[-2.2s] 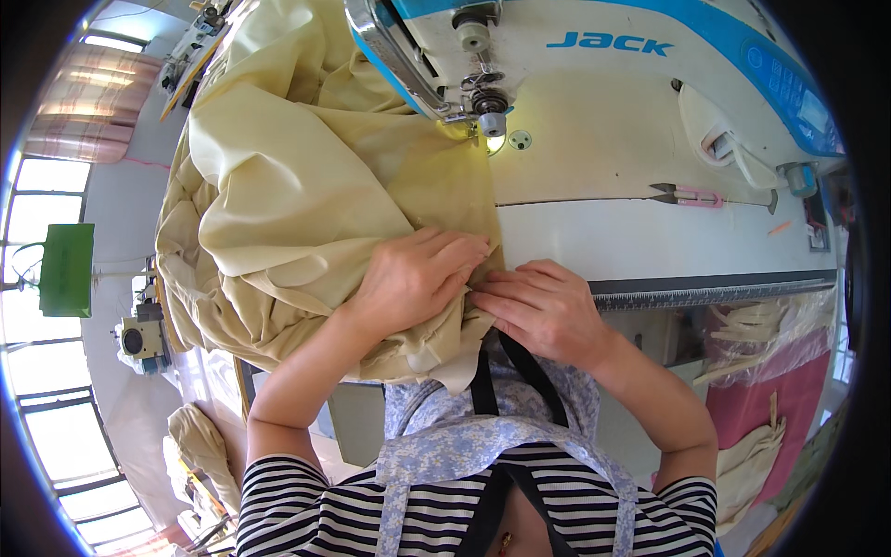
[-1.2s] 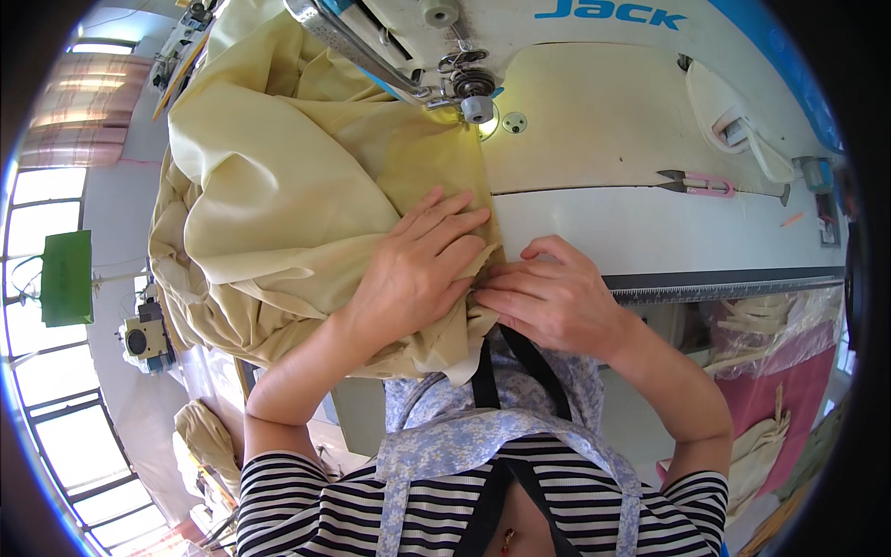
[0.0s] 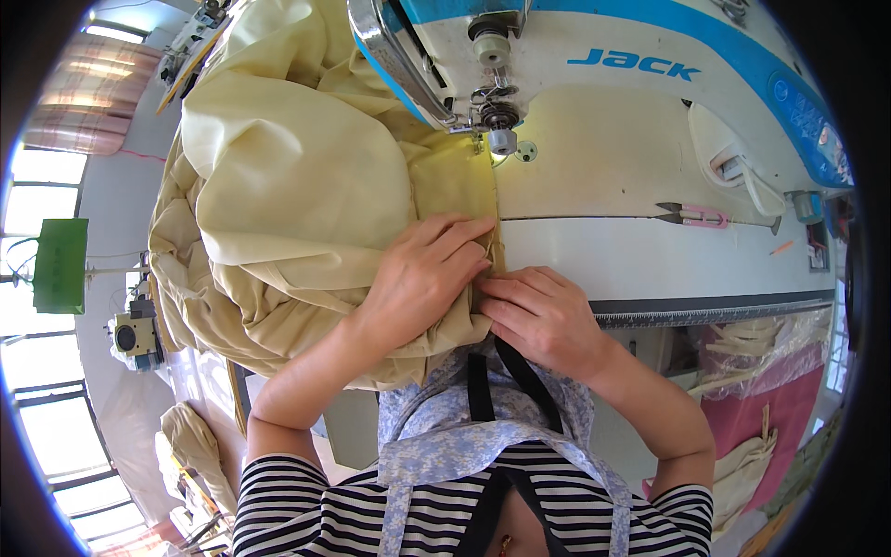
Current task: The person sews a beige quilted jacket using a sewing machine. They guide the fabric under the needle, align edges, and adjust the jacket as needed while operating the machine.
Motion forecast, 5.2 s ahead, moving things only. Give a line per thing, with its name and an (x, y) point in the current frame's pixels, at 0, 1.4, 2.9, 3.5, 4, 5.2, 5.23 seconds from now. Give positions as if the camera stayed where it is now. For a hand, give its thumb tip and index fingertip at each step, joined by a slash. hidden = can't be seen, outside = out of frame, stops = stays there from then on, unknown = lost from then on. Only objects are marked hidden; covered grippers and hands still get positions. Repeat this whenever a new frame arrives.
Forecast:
beige quilted jacket: (309, 195) (275, 186) (290, 165) (301, 177) (304, 199) stops
left hand: (476, 267)/(472, 258) (341, 216)/(339, 204) (376, 200)/(388, 182) (465, 321)/(477, 305) (452, 291)/(460, 261) (477, 291)/(493, 260) (478, 291)/(495, 261)
right hand: (495, 322)/(487, 305) (470, 236)/(449, 199) (455, 339)/(446, 330) (347, 329)/(342, 294) (495, 320)/(475, 295) (514, 326)/(499, 311) (514, 326)/(499, 311)

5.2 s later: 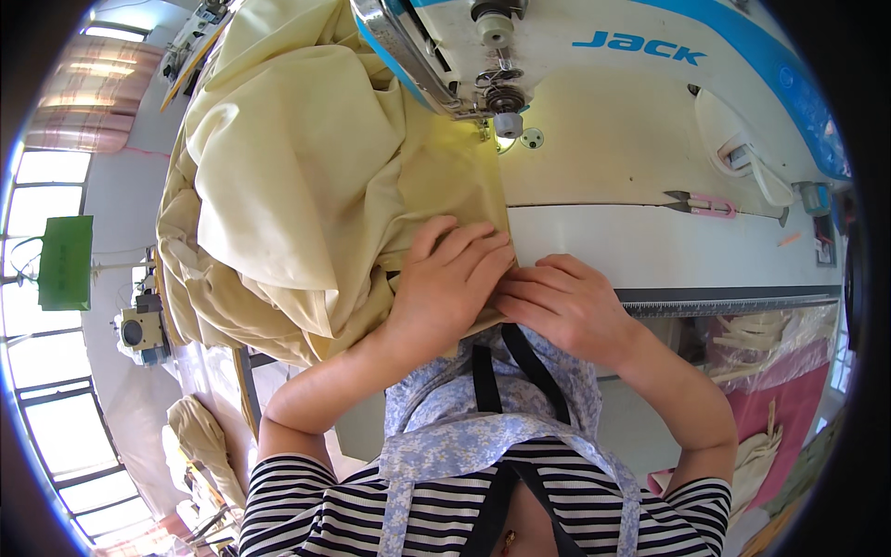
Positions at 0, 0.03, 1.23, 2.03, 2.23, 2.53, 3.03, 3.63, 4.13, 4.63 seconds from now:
beige quilted jacket: (313, 188) (313, 188) (309, 167) (287, 166) (290, 165) (297, 159) (294, 163) (306, 170) (303, 182) (294, 176)
left hand: (483, 279)/(500, 248) (485, 280)/(502, 249) (479, 217)/(496, 197) (402, 194)/(407, 147) (379, 226)/(374, 184) (315, 190)/(301, 148) (432, 280)/(471, 231) (452, 258)/(491, 217) (473, 267)/(501, 224) (470, 245)/(495, 212)
right hand: (521, 315)/(506, 299) (521, 315)/(506, 299) (520, 271)/(512, 257) (434, 230)/(429, 243) (444, 205)/(431, 225) (483, 243)/(455, 240) (477, 265)/(459, 265) (517, 303)/(495, 279) (518, 303)/(498, 282) (507, 286)/(480, 259)

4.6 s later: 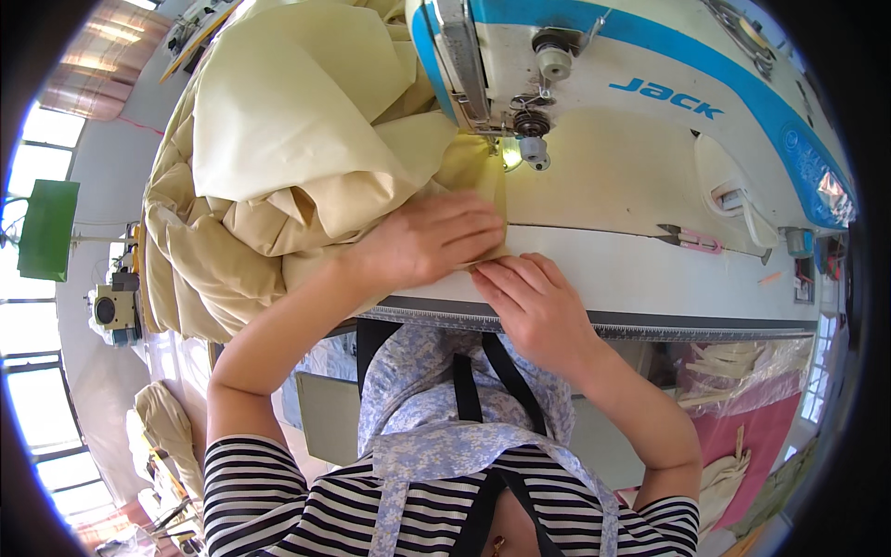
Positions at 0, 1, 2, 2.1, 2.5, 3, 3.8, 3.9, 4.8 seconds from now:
beige quilted jacket: (299, 167) (300, 167) (289, 172) (290, 172) (292, 162) (292, 162) (281, 155) (278, 159) (287, 163)
left hand: (465, 257)/(495, 227) (473, 236)/(486, 225) (474, 215)/(490, 194) (473, 218)/(490, 196) (469, 210)/(492, 192) (467, 219)/(493, 202) (463, 185)/(485, 167) (463, 181)/(487, 162) (480, 139)/(483, 119)
right hand: (498, 300)/(476, 271) (500, 290)/(478, 255) (502, 249)/(484, 226) (505, 249)/(485, 225) (518, 244)/(492, 212) (532, 227)/(514, 203) (532, 201)/(505, 175) (534, 199)/(507, 172) (564, 174)/(554, 171)

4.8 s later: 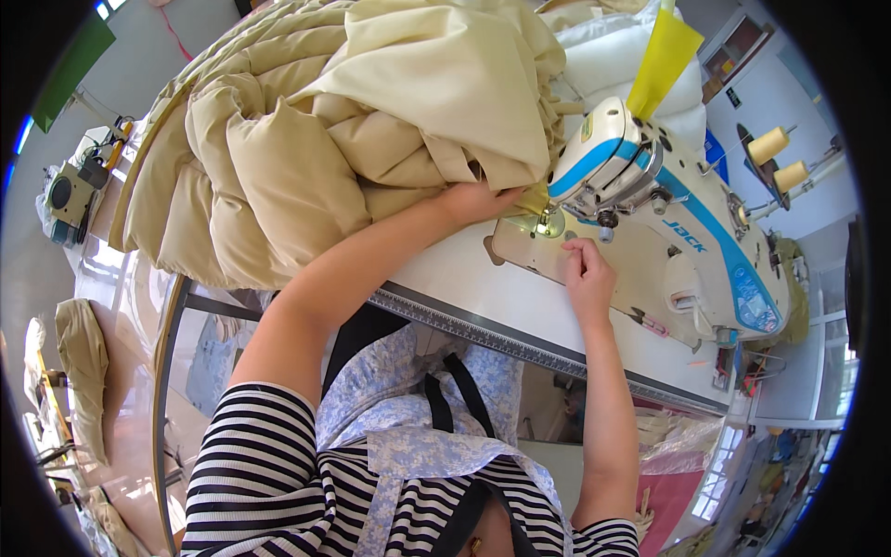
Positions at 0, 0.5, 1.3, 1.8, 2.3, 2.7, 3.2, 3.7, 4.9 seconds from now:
beige quilted jacket: (341, 139) (313, 105) (270, 159) (268, 65) (145, 151) (188, 84) (254, 201) (231, 185) (288, 223)
left hand: (514, 201)/(522, 187) (342, 155)/(348, 117) (349, 190)/(342, 135) outside unknown
right hand: (572, 252)/(566, 247) (526, 209)/(507, 206) (234, 247)/(201, 178) (383, 282)/(439, 206) (287, 94)/(293, 91) outside (359, 289)/(354, 235) (354, 288)/(342, 246) (382, 307)/(368, 293)

